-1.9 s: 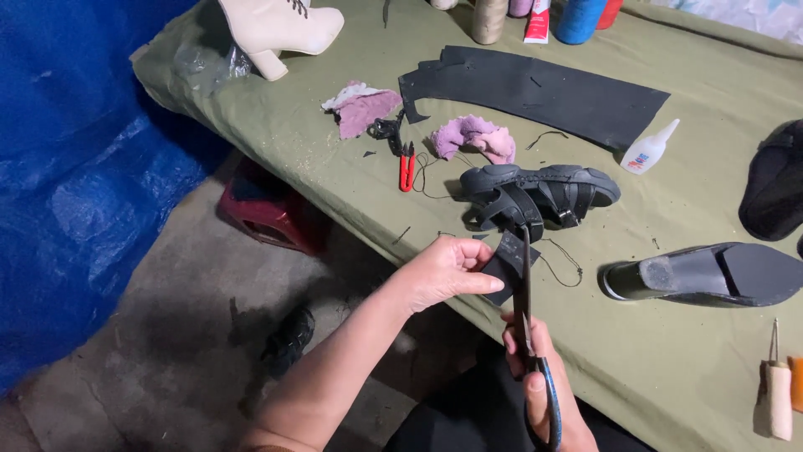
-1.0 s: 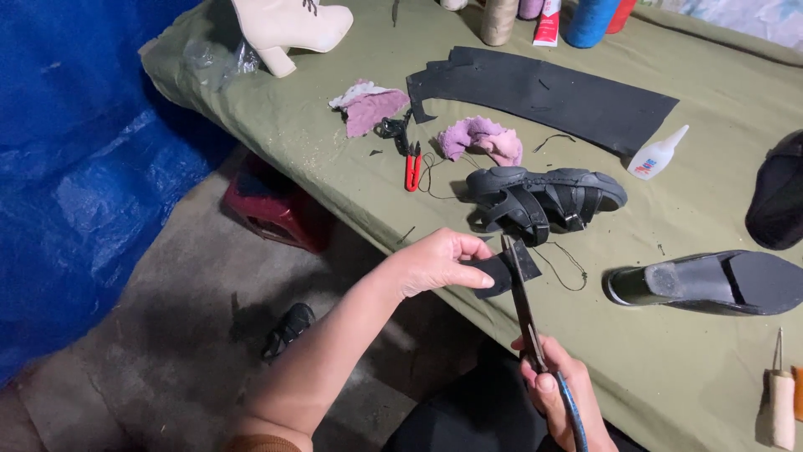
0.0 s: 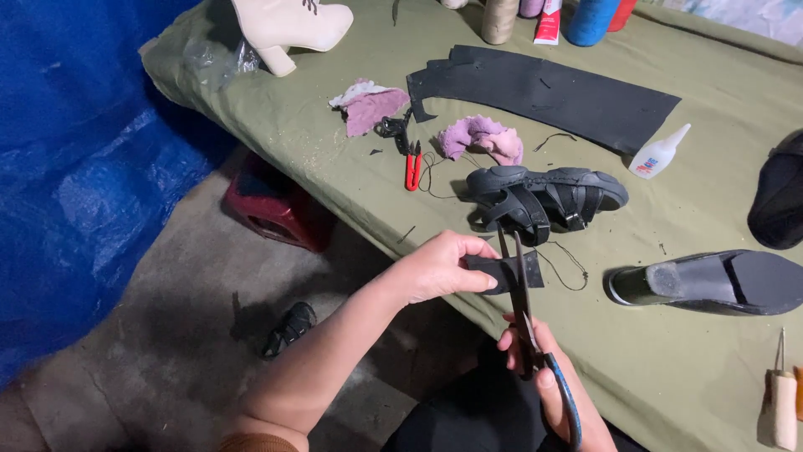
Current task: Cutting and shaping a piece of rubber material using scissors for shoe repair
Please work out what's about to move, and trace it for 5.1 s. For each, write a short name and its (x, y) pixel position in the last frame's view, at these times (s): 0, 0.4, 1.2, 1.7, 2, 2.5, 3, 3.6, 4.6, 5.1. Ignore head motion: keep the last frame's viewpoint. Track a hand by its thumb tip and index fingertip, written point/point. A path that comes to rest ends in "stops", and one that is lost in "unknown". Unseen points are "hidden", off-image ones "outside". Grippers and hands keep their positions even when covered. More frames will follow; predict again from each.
left hand: (493, 282)/(503, 272) (491, 282)/(499, 274) (505, 280)/(511, 269) (507, 279)/(513, 270) (506, 283)/(513, 275) (502, 285)/(512, 273) (503, 285)/(512, 276) (495, 285)/(506, 268) (501, 277)/(512, 229) (500, 282)/(507, 222)
right hand: (548, 371)/(502, 320) (545, 367)/(501, 324) (545, 367)/(510, 303) (561, 372)/(509, 305) (555, 369)/(508, 306) (552, 373)/(510, 331) (557, 382)/(511, 329) (549, 374)/(514, 349) (583, 385)/(503, 333) (554, 373)/(506, 318)

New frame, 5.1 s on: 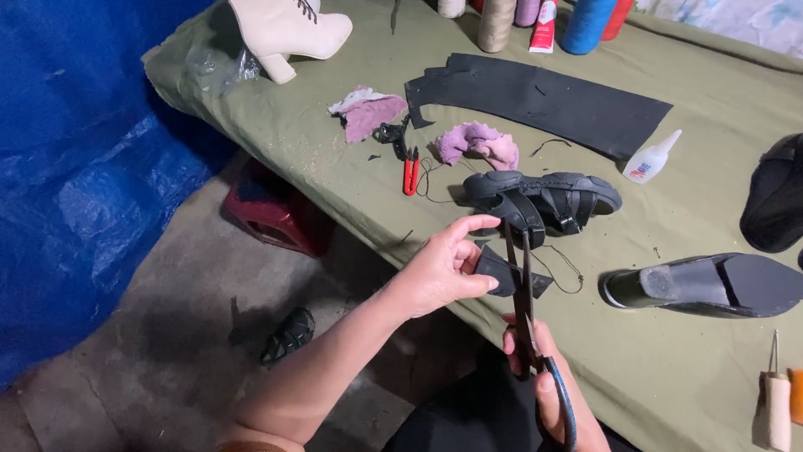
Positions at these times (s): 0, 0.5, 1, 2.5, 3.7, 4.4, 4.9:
large scissors with blue-wrapped handles: (528, 336) (515, 327) (510, 327) (514, 325) (483, 292) (474, 279) (465, 275)
small black rubber sheet piece: (502, 271) (486, 266) (483, 266) (485, 265) (453, 231) (443, 223) (437, 220)
left hand: (494, 284)/(501, 225) (478, 276)/(484, 226) (475, 275)/(480, 228) (478, 276)/(479, 224) (450, 239)/(448, 218) (443, 225)/(437, 217) (435, 221)/(431, 213)
right hand: (548, 373)/(501, 320) (526, 359)/(489, 309) (524, 357)/(487, 301) (529, 359)/(488, 309) (483, 300)/(463, 301) (471, 281)/(453, 293) (461, 269)/(447, 289)

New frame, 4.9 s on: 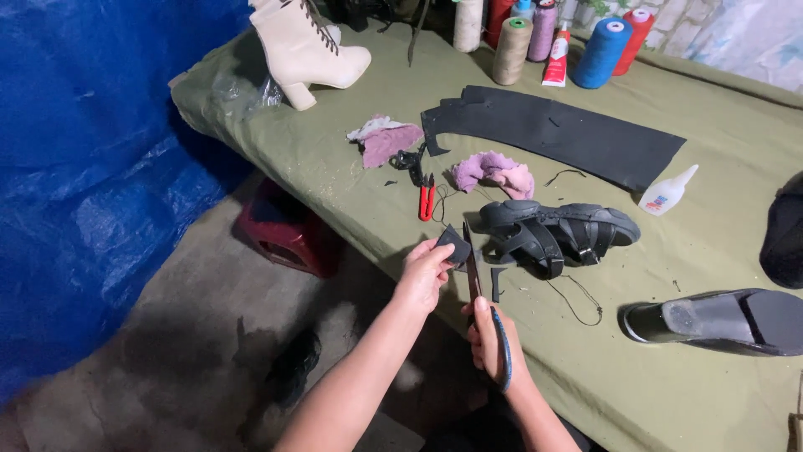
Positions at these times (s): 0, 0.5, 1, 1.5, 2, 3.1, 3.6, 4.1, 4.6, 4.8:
large scissors with blue-wrapped handles: (483, 304) (492, 319) (500, 332) (499, 331) (499, 322) (512, 329) (507, 326) (499, 331) stops
small black rubber sheet piece: (453, 246) (459, 252) (471, 269) (475, 271) (467, 265) (472, 267) (479, 278) (472, 281) (466, 280) (465, 282)
left hand: (452, 247)/(446, 239) (457, 252)/(464, 242) (472, 270)/(479, 257) (474, 271)/(476, 258) (467, 266)/(470, 250) (471, 268)/(472, 250) (480, 279)/(481, 260) (472, 282)/(472, 265) stops
right hand: (479, 297)/(463, 317) (499, 323)/(468, 319) (505, 353)/(474, 324) (507, 355)/(475, 317) (497, 345)/(482, 303) (508, 354)/(496, 303) (485, 363)/(503, 302) (493, 365)/(487, 319) (505, 370)/(480, 310) (500, 364)/(477, 313)

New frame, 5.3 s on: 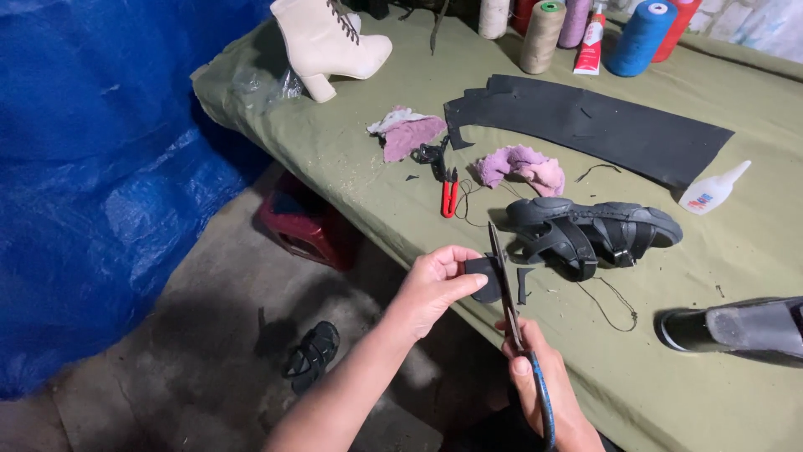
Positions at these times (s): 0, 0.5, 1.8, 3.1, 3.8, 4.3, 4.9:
large scissors with blue-wrapped handles: (513, 326) (508, 319) (517, 308) (544, 344) (558, 365) (558, 359) (613, 390)
small black rubber sheet piece: (482, 279) (480, 271) (485, 270) (499, 257) (505, 277) (502, 276) (532, 292)
left hand: (484, 280)/(483, 261) (479, 270)/(479, 253) (485, 269)/(487, 256) (498, 261)/(492, 243) (505, 279)/(506, 260) (501, 278)/(497, 259) (528, 293)/(525, 274)
right hand: (520, 358)/(497, 332) (517, 335)/(489, 326) (525, 319)/(488, 312) (552, 370)/(511, 324) (572, 400)/(516, 339) (559, 387)/(521, 341) (602, 412)/(562, 361)

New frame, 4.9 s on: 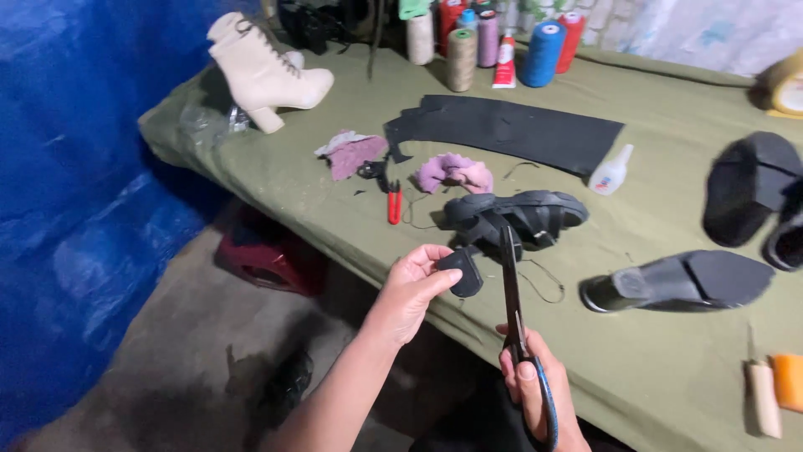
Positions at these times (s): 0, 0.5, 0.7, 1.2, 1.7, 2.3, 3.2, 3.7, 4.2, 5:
large scissors with blue-wrapped handles: (518, 336) (663, 380) outside outside outside outside outside outside stops
small black rubber sheet piece: (460, 272) (509, 293) (511, 291) (526, 295) (557, 289) (580, 282) (580, 282) (628, 301) (640, 322) (657, 319)
left hand: (457, 273)/(453, 258) (506, 294)/(503, 277) (506, 291)/(503, 273) (524, 295)/(517, 277) (554, 291)/(543, 277) (574, 283)/(561, 274) (580, 290)/(563, 269) (628, 309)/(610, 293) (641, 336)/(622, 317) (638, 327)/(642, 299)
right hand: (522, 363)/(496, 332) (646, 394)/(642, 360) (782, 444)/outside outside outside outside outside (664, 364)/(678, 342) (653, 354)/(650, 337) (667, 344)/(667, 334)

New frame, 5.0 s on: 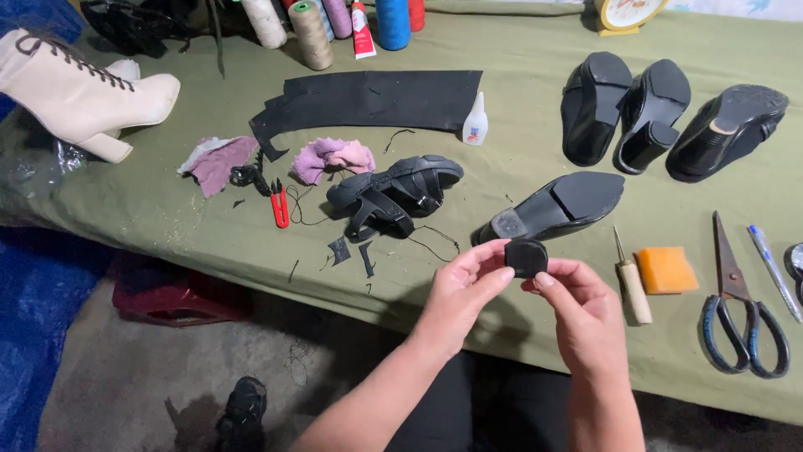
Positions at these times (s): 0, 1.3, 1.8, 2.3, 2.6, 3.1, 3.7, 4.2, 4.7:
small black rubber sheet piece: (526, 257) (517, 248) (531, 268) (513, 270) (509, 273) (503, 273) (499, 274) (518, 216) (499, 217)
glossy black heel cap: hidden hidden hidden hidden (517, 272) (531, 278) (547, 280) (583, 288) (576, 288)
left hand: (508, 272)/(511, 242) (505, 260)/(510, 246) (518, 283)/(527, 272) (507, 278)/(506, 262) (503, 276)/(501, 260) (486, 265)/(488, 258) (482, 268)/(482, 261) (510, 201)/(516, 200) (493, 203)/(498, 201)
right hand: (538, 277)/(539, 267) (527, 277)/(537, 265) (542, 282)/(537, 260) (508, 294)/(522, 264) (512, 294)/(527, 266) (540, 292)/(541, 265) (562, 290)/(552, 268) (594, 300)/(596, 279) (581, 298)/(586, 276)

